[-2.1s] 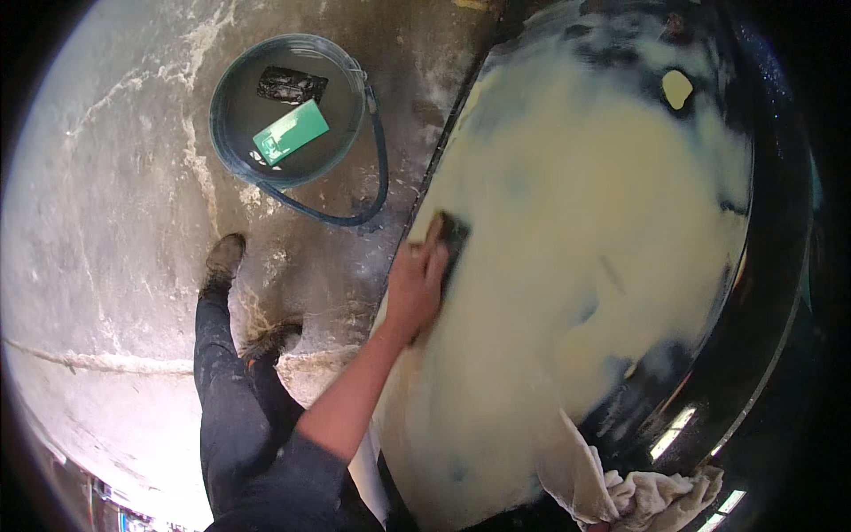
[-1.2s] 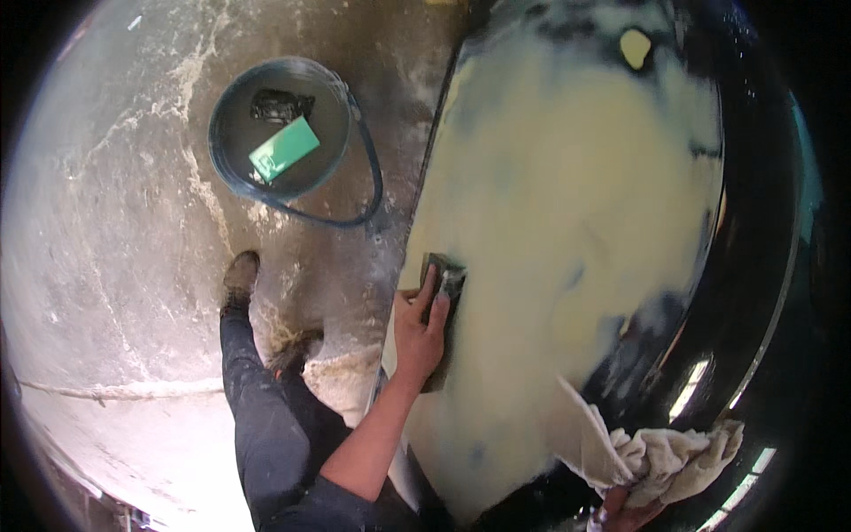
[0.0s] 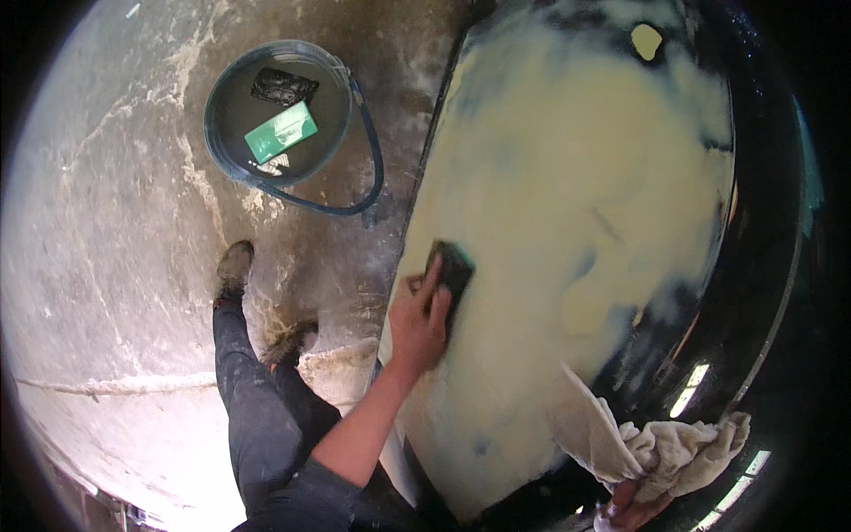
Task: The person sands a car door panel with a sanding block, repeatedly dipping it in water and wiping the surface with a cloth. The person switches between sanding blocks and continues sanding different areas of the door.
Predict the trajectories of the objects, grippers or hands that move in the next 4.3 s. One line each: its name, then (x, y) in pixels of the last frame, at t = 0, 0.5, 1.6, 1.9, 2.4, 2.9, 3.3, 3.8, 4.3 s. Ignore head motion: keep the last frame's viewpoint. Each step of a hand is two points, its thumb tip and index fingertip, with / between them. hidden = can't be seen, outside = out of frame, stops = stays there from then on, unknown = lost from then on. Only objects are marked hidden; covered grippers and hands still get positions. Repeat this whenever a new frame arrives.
green sanding block: (451, 279) (450, 307) (442, 284) (435, 256) (440, 230) (458, 200) (490, 282) (492, 334) (503, 340)
black sandpaper sheet: (451, 279) (449, 307) (442, 281) (438, 243) (444, 213) (462, 185) (490, 280) (491, 337) (499, 349)
off-white cloth: (645, 446) (652, 440) (656, 436) (661, 433) (650, 439) (647, 439) (645, 438) (637, 445) (639, 452)
left hand: (444, 284)/(438, 252) (450, 315)/(431, 274) (440, 288)/(427, 255) (437, 256)/(422, 231) (447, 212)/(432, 187) (467, 193)/(451, 162) (497, 293)/(479, 244) (496, 354)/(473, 300) (503, 377)/(480, 317)
right hand: (608, 487)/(635, 471) (614, 486)/(639, 472) (613, 482)/(644, 468) (618, 479)/(651, 460) (606, 493)/(630, 473) (629, 481)/(675, 464) (634, 478)/(683, 465) (589, 481)/(653, 445) (582, 482)/(654, 443)

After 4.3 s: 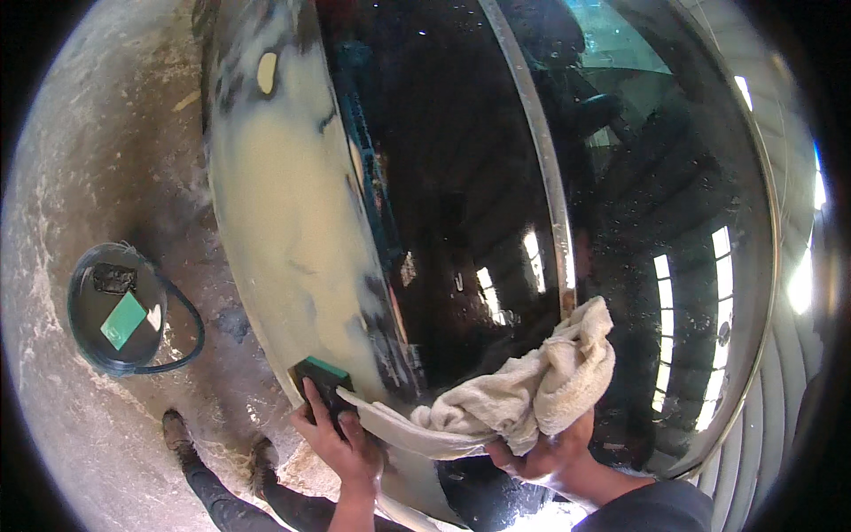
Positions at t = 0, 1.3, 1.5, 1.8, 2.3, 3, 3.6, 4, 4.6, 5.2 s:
green sanding block: (324, 382) (280, 275) (352, 371) (251, 280) (257, 297) (248, 289) (263, 314) (250, 298) (252, 305) (261, 318)
black sandpaper sheet: (326, 390) (276, 263) (351, 363) (247, 271) (254, 288) (246, 282) (261, 308) (247, 292) (248, 298) (259, 313)
off-white cloth: (516, 392) (521, 342) (521, 336) (558, 334) (564, 332) hidden hidden hidden hidden hidden
left hand: (339, 409)/(300, 375) (303, 282)/(269, 263) (380, 371)/(339, 341) (273, 286)/(244, 265) (269, 297)/(245, 277) (260, 295)/(240, 276) (276, 322)/(255, 302) (251, 297)/(236, 281) (251, 303)/(238, 289) (261, 317)/(246, 301)

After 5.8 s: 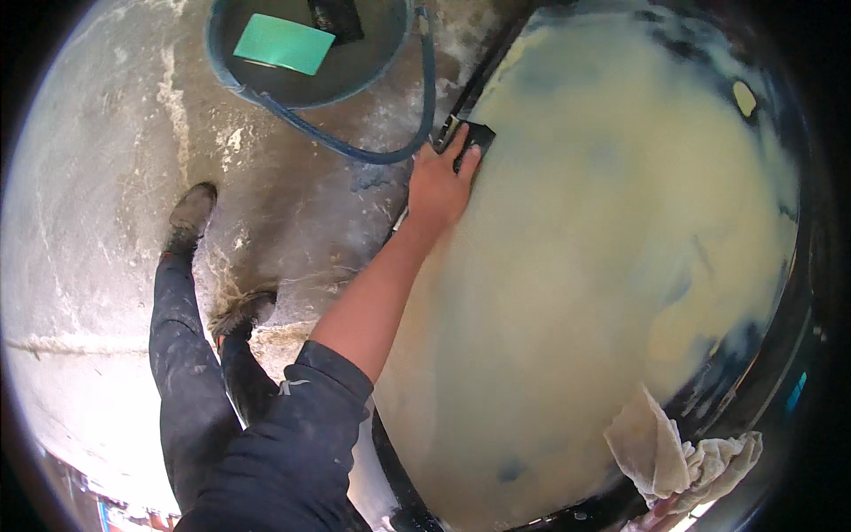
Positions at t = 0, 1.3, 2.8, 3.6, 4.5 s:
green sanding block: (464, 153) (550, 146) (599, 240) (573, 187) (559, 245)
black sandpaper sheet: (468, 146) (554, 134) (605, 232) (579, 176) (566, 237)
left hand: (475, 153)/(462, 126) (577, 150)/(543, 115) (615, 255)/(597, 193) (597, 208)/(572, 156) (571, 258)/(557, 203)

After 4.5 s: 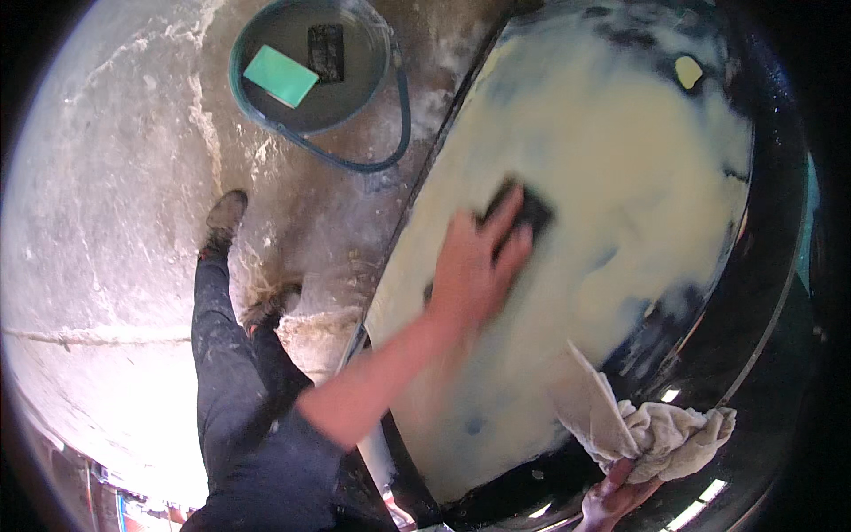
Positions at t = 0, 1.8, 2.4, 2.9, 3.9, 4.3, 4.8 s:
green sanding block: (512, 226) (532, 206) (568, 250) (553, 239) (517, 325) (499, 202) (477, 176)
black sandpaper sheet: (517, 219) (535, 196) (572, 243) (556, 233) (519, 326) (504, 195) (482, 165)
off-white cloth: (641, 428) (649, 431) (622, 495) (600, 497) (582, 494) stops
left hand: (521, 237)/(510, 192) (552, 222)/(530, 179) (585, 274)/(572, 221) (569, 257)/(554, 207) (521, 338)/(520, 287) (503, 212)/(494, 174) (486, 169)/(475, 142)
right hand: (629, 461)/(676, 447) (649, 453)/(688, 432) (614, 503)/(635, 482) (581, 489)/(611, 478) (599, 478)/(639, 473) (619, 473)/(665, 468) (617, 472)/(672, 467)

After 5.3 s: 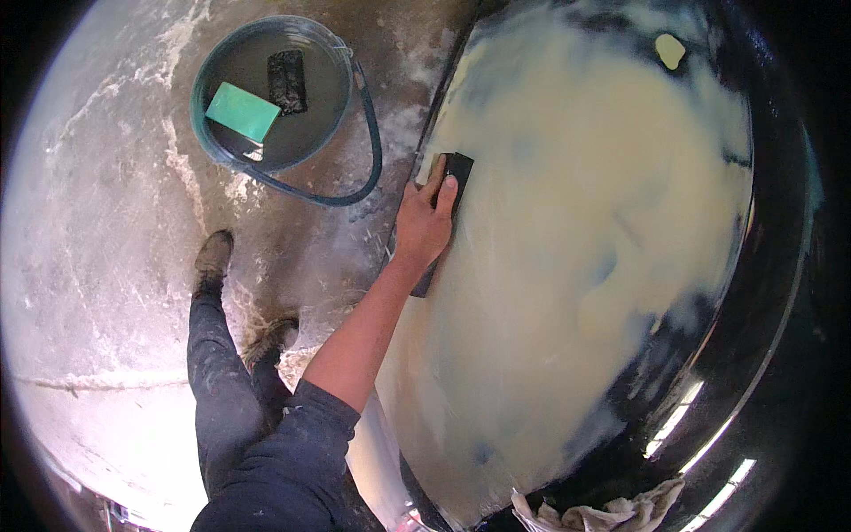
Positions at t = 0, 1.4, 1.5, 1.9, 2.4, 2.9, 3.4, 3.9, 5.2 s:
green sanding block: (445, 199) (138, 265) (114, 281) (76, 312) (29, 294) hidden hidden hidden hidden
black sandpaper sheet: (449, 186) (138, 265) (114, 281) (76, 312) (29, 294) hidden hidden hidden hidden
off-white cloth: (601, 513) (672, 357) (671, 318) (594, 160) (291, 104) (300, 84) hidden hidden hidden
left hand: (453, 185)/(440, 161) (110, 213)/(146, 221) (89, 234)/(119, 238) (48, 269)/(73, 267) unknown
right hand: (632, 487)/(699, 471) (663, 344)/(693, 342) (673, 314)/(697, 306) (592, 160)/(635, 155) (306, 120)/(344, 103) (319, 123)/(329, 116) unknown

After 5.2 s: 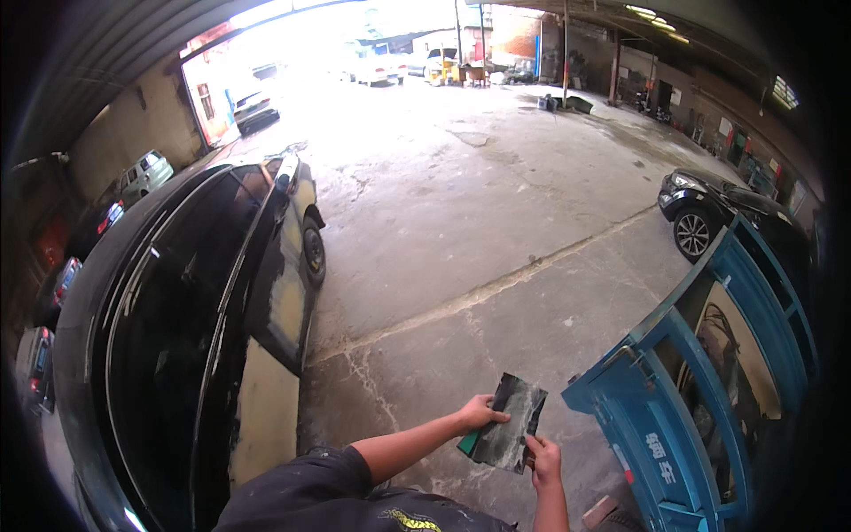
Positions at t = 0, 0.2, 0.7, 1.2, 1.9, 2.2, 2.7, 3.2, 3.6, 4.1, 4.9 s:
green sanding block: (469, 442) (443, 448) (465, 489) outside (695, 476) (730, 436) (728, 416) (727, 408) (729, 404) hidden hidden
black sandpaper sheet: (509, 423) (487, 429) (516, 489) outside outside outside outside outside outside outside outside
left hand: (510, 417)/(507, 409) (484, 425)/(478, 417) (516, 481)/(519, 470) outside/(567, 530) (712, 477)/(707, 461) (744, 447)/(738, 429) (738, 423)/(734, 410) (738, 412)/(732, 401) (754, 398)/(751, 388) (729, 494)/(728, 489) outside
right hand: (528, 440)/(526, 442) (502, 448)/(502, 454) (544, 515)/(541, 505) outside outside outside outside outside outside outside outside

